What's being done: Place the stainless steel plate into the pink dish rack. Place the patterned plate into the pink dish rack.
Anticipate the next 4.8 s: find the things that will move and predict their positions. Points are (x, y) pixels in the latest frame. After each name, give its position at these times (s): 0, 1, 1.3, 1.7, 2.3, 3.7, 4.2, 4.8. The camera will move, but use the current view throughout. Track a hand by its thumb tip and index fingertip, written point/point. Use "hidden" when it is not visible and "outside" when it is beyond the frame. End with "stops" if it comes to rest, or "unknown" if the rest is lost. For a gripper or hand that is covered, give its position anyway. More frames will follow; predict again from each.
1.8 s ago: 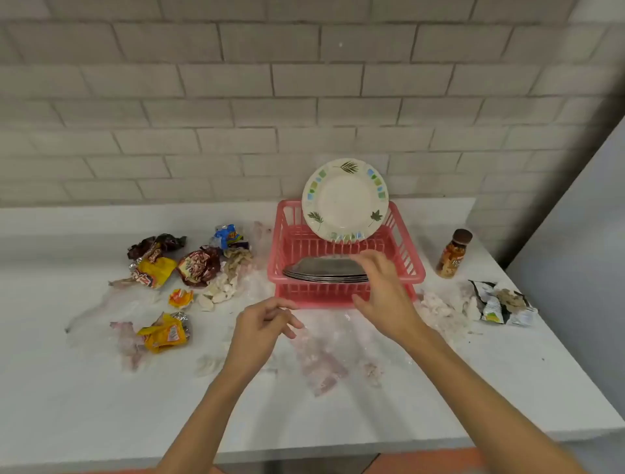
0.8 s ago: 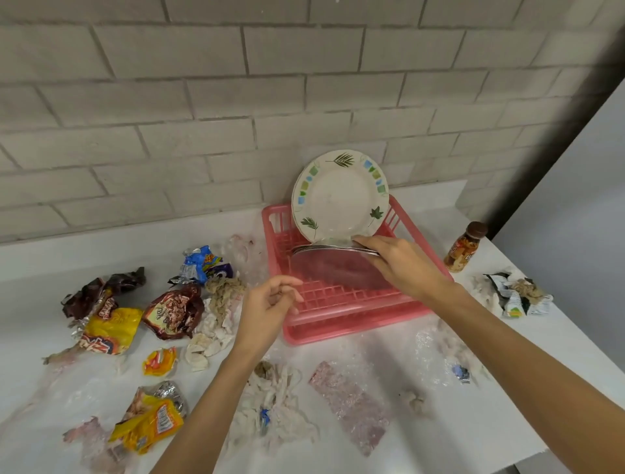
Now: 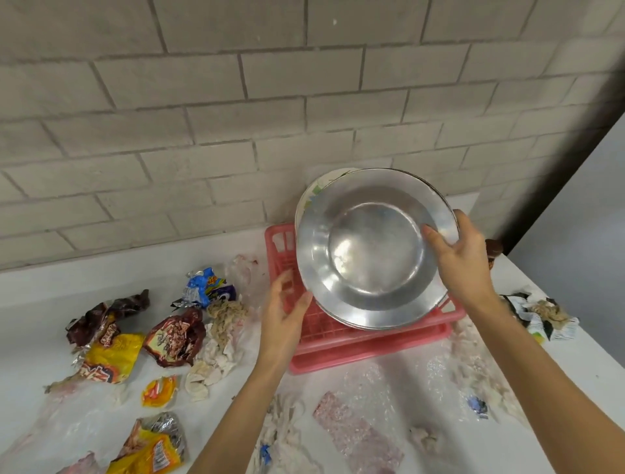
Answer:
stainless steel plate: (377, 248) (249, 374) (193, 434) outside outside outside outside hidden
left hand: (311, 290)/(296, 267) (163, 383)/(157, 361) outside/(92, 459) outside outside outside (214, 370)/(233, 360) (339, 314)/(353, 310)
right hand: (423, 224)/(424, 213) (298, 361)/(293, 322) (247, 396)/(239, 363) outside outside (87, 461)/outside (260, 368)/(248, 378) (386, 294)/(384, 303)

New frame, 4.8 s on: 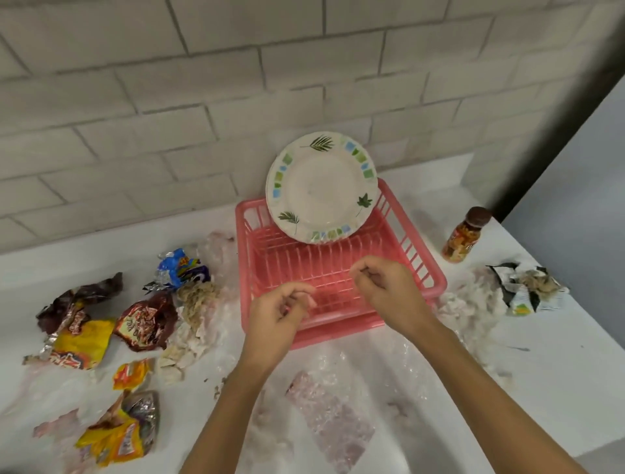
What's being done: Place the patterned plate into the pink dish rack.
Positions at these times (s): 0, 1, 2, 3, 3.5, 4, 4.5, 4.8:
white leaf-patterned plate: (321, 188) (324, 186) (331, 272) (411, 194) (395, 211) (401, 227) (406, 227) (421, 280)
left hand: (303, 297)/(317, 292) (275, 192)/(273, 187) (277, 261)/(264, 247) (236, 262)/(216, 248) (236, 266)/(220, 252) (237, 266)/(222, 252) (239, 266)/(225, 253) (239, 268)/(226, 254)
right hand: (354, 273)/(352, 283) (368, 178)/(370, 177) (386, 226)/(378, 230) (431, 157)/(419, 135) (415, 177)/(402, 158) (423, 216)/(415, 179) (418, 241)/(428, 194) (430, 237)/(458, 188)

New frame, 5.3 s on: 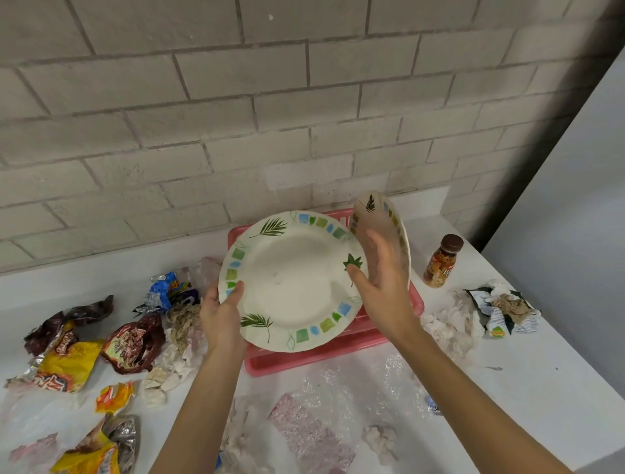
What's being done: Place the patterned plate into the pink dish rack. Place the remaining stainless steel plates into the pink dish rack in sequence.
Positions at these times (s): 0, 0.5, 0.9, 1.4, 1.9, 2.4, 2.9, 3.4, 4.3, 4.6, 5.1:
white leaf-patterned plate: (292, 281) (310, 266) (375, 224) (365, 245) (354, 246) (348, 259) (352, 257) (358, 266) stops
left hand: (243, 285)/(236, 275) (260, 286)/(257, 277) (319, 311)/(319, 303) (331, 337)/(329, 326) (332, 337)/(328, 325) (330, 337)/(327, 326) (331, 337)/(325, 331) (311, 325)/(319, 322) (279, 450)/(293, 441) outside outside
right hand: (352, 263)/(362, 228) (352, 245)/(342, 230) (410, 198)/(399, 191) (382, 217)/(374, 216) (368, 218)/(358, 216) (363, 236)/(358, 223) (359, 236)/(362, 202) (338, 276)/(325, 256) (315, 440)/(311, 454) outside outside

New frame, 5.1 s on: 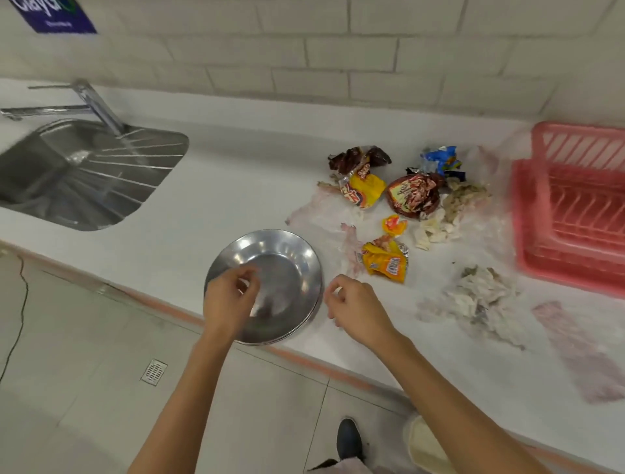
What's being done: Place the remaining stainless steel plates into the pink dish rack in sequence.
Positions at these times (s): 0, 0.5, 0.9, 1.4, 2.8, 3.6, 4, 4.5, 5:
stainless steel plate: (269, 284) (264, 286) (265, 285) (280, 282) outside outside outside outside outside
left hand: (254, 278)/(258, 273) (227, 290)/(204, 282) (221, 287)/(211, 278) (251, 285)/(248, 274) (624, 229)/outside outside outside stops
right hand: (325, 291)/(325, 297) (302, 286)/(324, 287) (309, 285)/(326, 291) (322, 272)/(332, 283) outside outside outside outside outside

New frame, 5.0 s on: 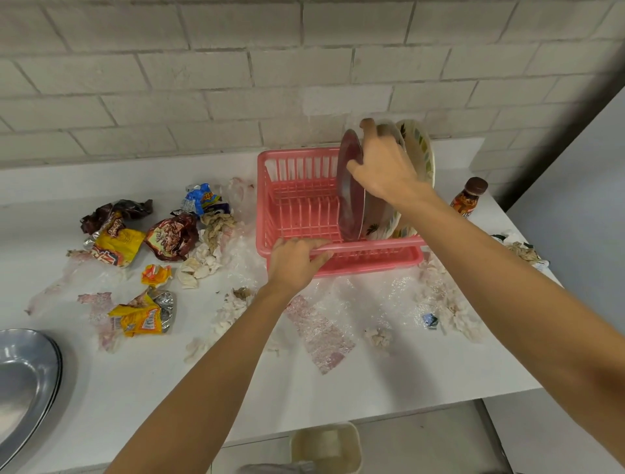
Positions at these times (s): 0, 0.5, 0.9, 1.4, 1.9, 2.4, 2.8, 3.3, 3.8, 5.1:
stainless steel plate: (19, 393) (19, 393) (19, 393) (19, 393) (62, 389) (56, 360) (162, 293) (267, 222) (339, 153) (326, 190)
left hand: (332, 249)/(329, 238) (269, 262)/(279, 256) (65, 384)/(76, 373) outside outside outside (41, 343)/(41, 341) (206, 265)/(195, 248) (301, 249)/(302, 242) (309, 250)/(304, 247)
right hand: (356, 159)/(365, 126) (285, 235)/(277, 241) (162, 345)/(148, 356) (25, 395)/(42, 410) (42, 396)/(51, 407) (14, 355)/(28, 369) (138, 297)/(125, 296) (281, 214)/(273, 213) (372, 142)/(368, 145) (339, 180)/(339, 162)

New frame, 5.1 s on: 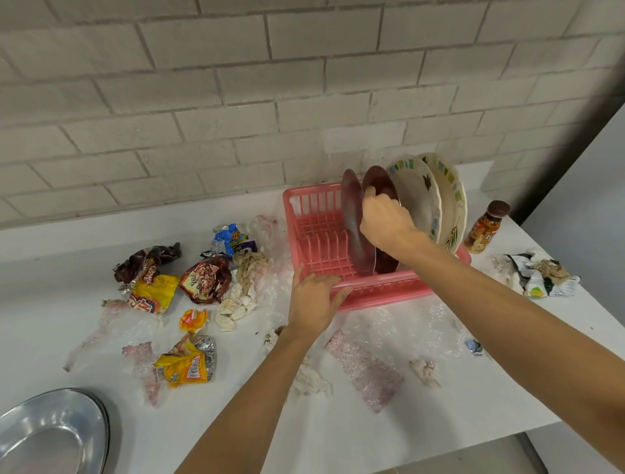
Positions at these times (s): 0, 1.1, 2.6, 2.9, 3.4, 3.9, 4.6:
stainless steel plate: (355, 223) (359, 225) hidden hidden hidden (280, 255) (280, 255)
stainless steel plate: (49, 440) (49, 440) (49, 440) outside outside (104, 385) (308, 231)
left hand: (352, 284)/(342, 281) (351, 286)/(343, 284) outside outside outside outside (266, 298)/(257, 273)
right hand: (376, 215)/(373, 198) (375, 220)/(378, 195) (93, 451)/(112, 457) (86, 454)/(109, 462) (80, 435)/(109, 451) (135, 364)/(135, 374) (344, 211)/(347, 226)

